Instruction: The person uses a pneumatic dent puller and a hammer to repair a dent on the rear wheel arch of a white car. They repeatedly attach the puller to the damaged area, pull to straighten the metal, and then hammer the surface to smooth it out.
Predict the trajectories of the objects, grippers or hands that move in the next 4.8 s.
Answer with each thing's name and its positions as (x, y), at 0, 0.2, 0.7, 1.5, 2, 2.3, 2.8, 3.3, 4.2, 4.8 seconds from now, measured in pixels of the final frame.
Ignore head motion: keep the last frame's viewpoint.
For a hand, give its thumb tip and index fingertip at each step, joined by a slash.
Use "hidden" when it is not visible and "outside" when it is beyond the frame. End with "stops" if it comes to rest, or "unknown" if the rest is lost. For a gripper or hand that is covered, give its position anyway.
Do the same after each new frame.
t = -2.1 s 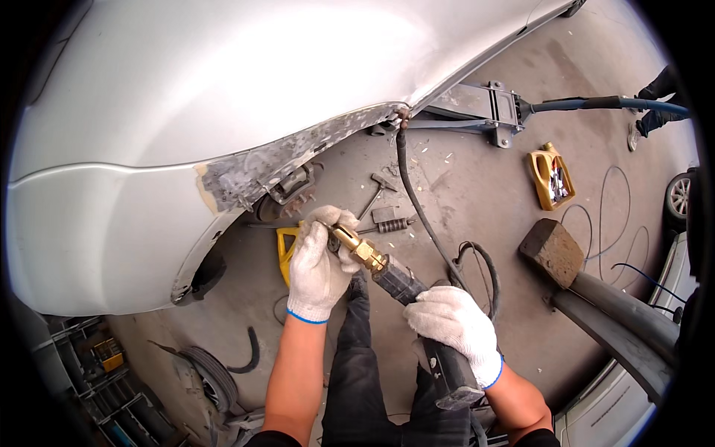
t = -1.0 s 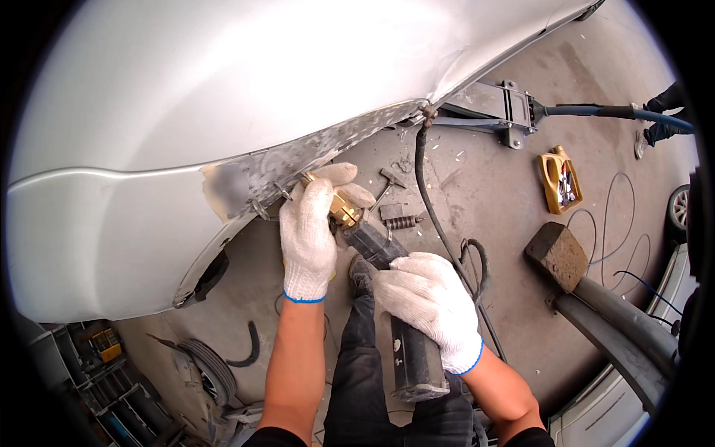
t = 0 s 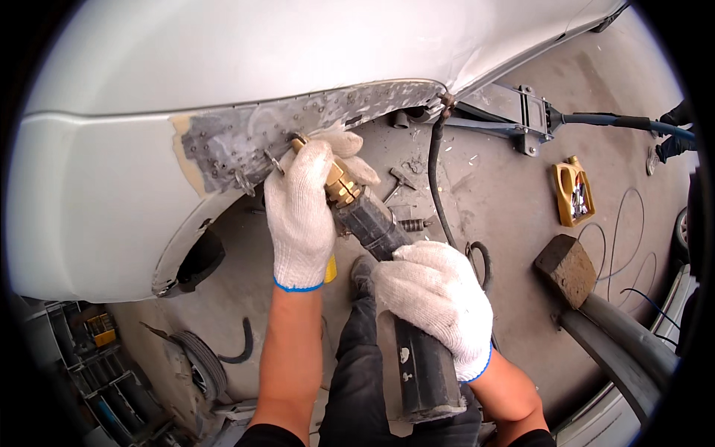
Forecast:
black stud welding gun with brass tip: (393, 248) (394, 244) (418, 254) (427, 240) (433, 228) (430, 233) (426, 232) (425, 232) (416, 238) (450, 281)
metal pull ring: (294, 139) (300, 137) (308, 143) (314, 139) (309, 126) (307, 138) (307, 135) (307, 134) (305, 135) (301, 142)
left hand: (313, 144)/(348, 143) (318, 139)/(355, 136) (333, 133)/(364, 136) (340, 118)/(368, 124) (331, 107)/(355, 108) (329, 120)/(360, 122) (332, 111)/(354, 113) (329, 115)/(350, 116) (322, 113)/(346, 119) (354, 195)/(364, 192)
right hand: (394, 326)/(374, 288) (398, 317)/(381, 281) (417, 306)/(421, 279) (417, 279)/(427, 248) (425, 275)/(438, 229) (421, 281)/(439, 232) (416, 287)/(437, 232) (417, 275)/(425, 235) (401, 285)/(413, 274) (449, 297)/(455, 284)

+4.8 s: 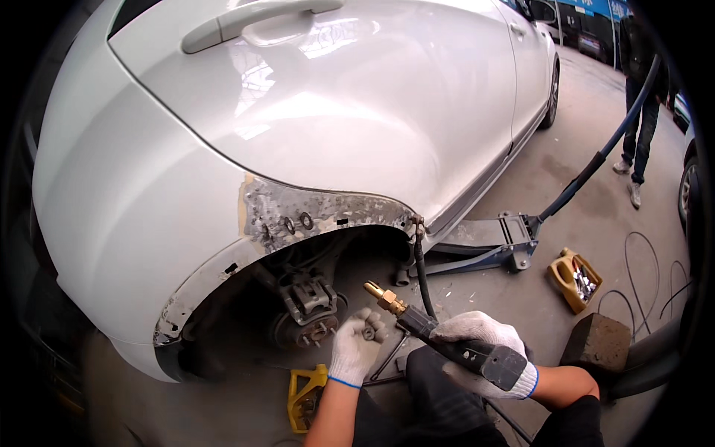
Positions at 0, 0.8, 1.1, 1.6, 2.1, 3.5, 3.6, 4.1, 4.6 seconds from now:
black stud welding gun with brass tip: (441, 337) (441, 354) (438, 358) (443, 361) (429, 317) (415, 288) (440, 299) (464, 333) (455, 333)
metal pull ring: (369, 333) (365, 342) (354, 326) (361, 324) hidden (326, 214) stops
left hand: (358, 316)/(366, 312) (349, 334)/(357, 330) (338, 326)/(351, 320) (347, 322)/(365, 317) (358, 256)/(369, 258) (340, 207)/(362, 215) (370, 218)/(395, 230) (358, 295)/(360, 284) (348, 283)/(364, 274)
right hand: (448, 360)/(444, 333) (451, 379)/(445, 357) (450, 385)/(441, 360) (452, 381)/(444, 358) (431, 337)/(426, 309) (411, 316)/(414, 268) (436, 330)/(441, 286) (461, 354)/(464, 325) (460, 356)/(459, 324)

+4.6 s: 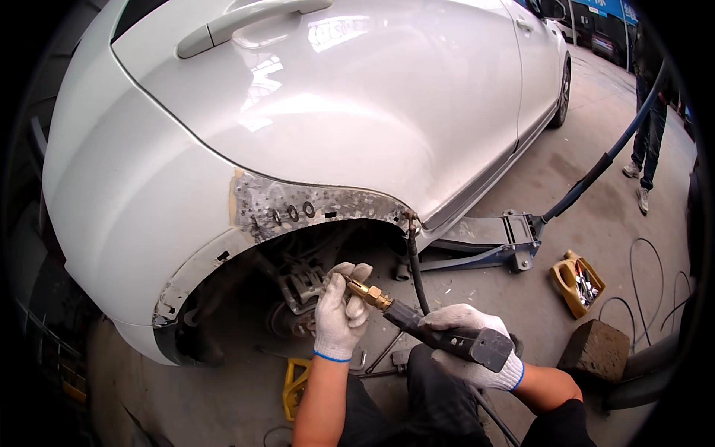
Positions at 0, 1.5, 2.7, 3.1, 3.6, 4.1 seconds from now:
black stud welding gun with brass tip: (430, 332) (394, 254) (523, 337) (504, 343) (492, 346) hidden
metal pull ring: (338, 275) (319, 204) hidden hidden hidden (294, 202)
left hand: (332, 276)/(348, 269) (336, 196)/(351, 206) (302, 362)/(311, 362) (278, 405)/(284, 411) (306, 387)/(310, 389) (311, 425)/(312, 423)
right hand: (435, 355)/(434, 323) (399, 281)/(399, 241) (519, 345)/(518, 340) (496, 355)/(504, 351) (490, 346)/(490, 343) (497, 360)/(504, 352)

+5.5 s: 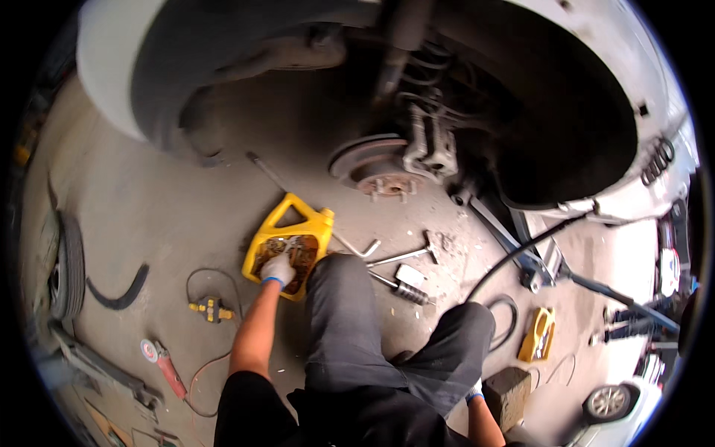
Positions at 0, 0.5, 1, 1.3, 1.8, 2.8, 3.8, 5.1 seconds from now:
slide hammer with hook: hidden hidden hidden hidden hidden outside (511, 378) (543, 334)
thin steel rod: hidden hidden (368, 240) (354, 251) (332, 268) (376, 212) hidden (659, 174)
left hand: (293, 271)/(290, 265) (272, 267)/(274, 263) (368, 227)/(356, 225) (411, 245)/(390, 237) (320, 269)/(315, 267) (364, 204)/(361, 199) unknown
right hand: (462, 373)/(458, 372) (445, 393)/(442, 394) (352, 441)/(344, 441) outside outside outside (518, 379)/(510, 378) (537, 347)/(533, 349)

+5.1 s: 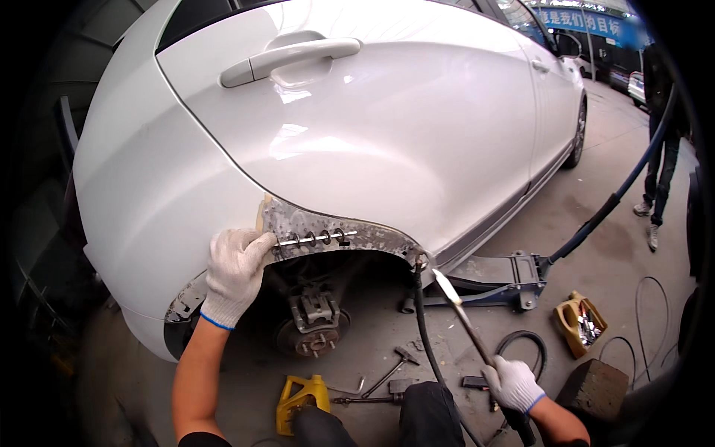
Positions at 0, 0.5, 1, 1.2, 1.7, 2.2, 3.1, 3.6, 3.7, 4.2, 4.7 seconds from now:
slide hammer with hook: (487, 358) (433, 343) (441, 339) (443, 341) (441, 350) (425, 362) (413, 362) (413, 365) (416, 359) (413, 359) (412, 364)
left hand: (264, 254)/(271, 240) (263, 250)/(268, 236) (263, 248)/(268, 236) (267, 248)/(270, 236) (270, 257)/(264, 248) (333, 231)/(344, 250) (349, 267)/(372, 275) (333, 244)/(354, 250) (341, 240)/(363, 247) (371, 307)/(397, 324) (314, 246)/(337, 241)
right hand: (485, 373)/(495, 373) (430, 360)/(451, 356) (436, 356)/(459, 353) (437, 353)/(462, 352) (435, 366)/(458, 361) (417, 374)/(444, 373) (410, 375)/(421, 393) (410, 375)/(418, 398) (414, 374)/(420, 394) (411, 376)/(420, 396) (405, 381)/(422, 388)

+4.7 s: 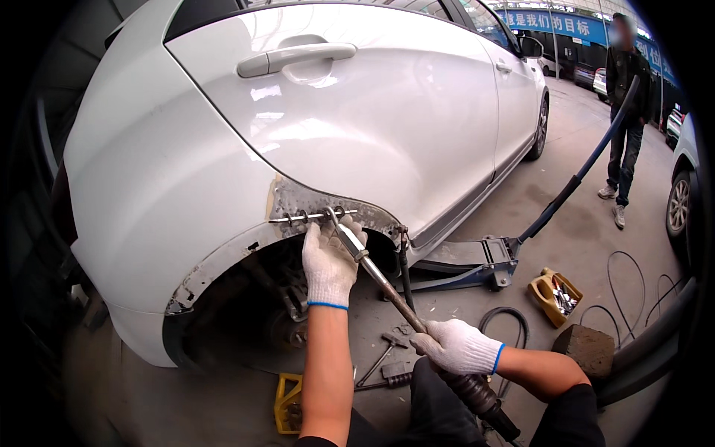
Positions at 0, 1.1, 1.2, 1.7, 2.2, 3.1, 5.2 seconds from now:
slide hammer with hook: (416, 323) (502, 360) (512, 378) (514, 402) (520, 376) hidden (511, 371)
thin steel rod: (313, 216) (323, 215) (336, 208) (312, 214) (350, 208) (419, 230) hidden
metal pull ring: hidden (331, 210) (332, 210) (334, 208) (337, 206) (343, 248) hidden
left hand: (313, 227)/(334, 221) (314, 222)/(325, 216) (321, 217)/(329, 212) (289, 220)/(298, 214) (313, 218)/(322, 214) (327, 256)/(336, 255) (303, 405)/(304, 397)
right hand: (413, 338)/(427, 347) (498, 368)/(506, 371) (505, 379)/(512, 382) (508, 397)/(512, 402) (517, 381)/(520, 383) (425, 247)/(424, 239) (491, 371)/(496, 366)

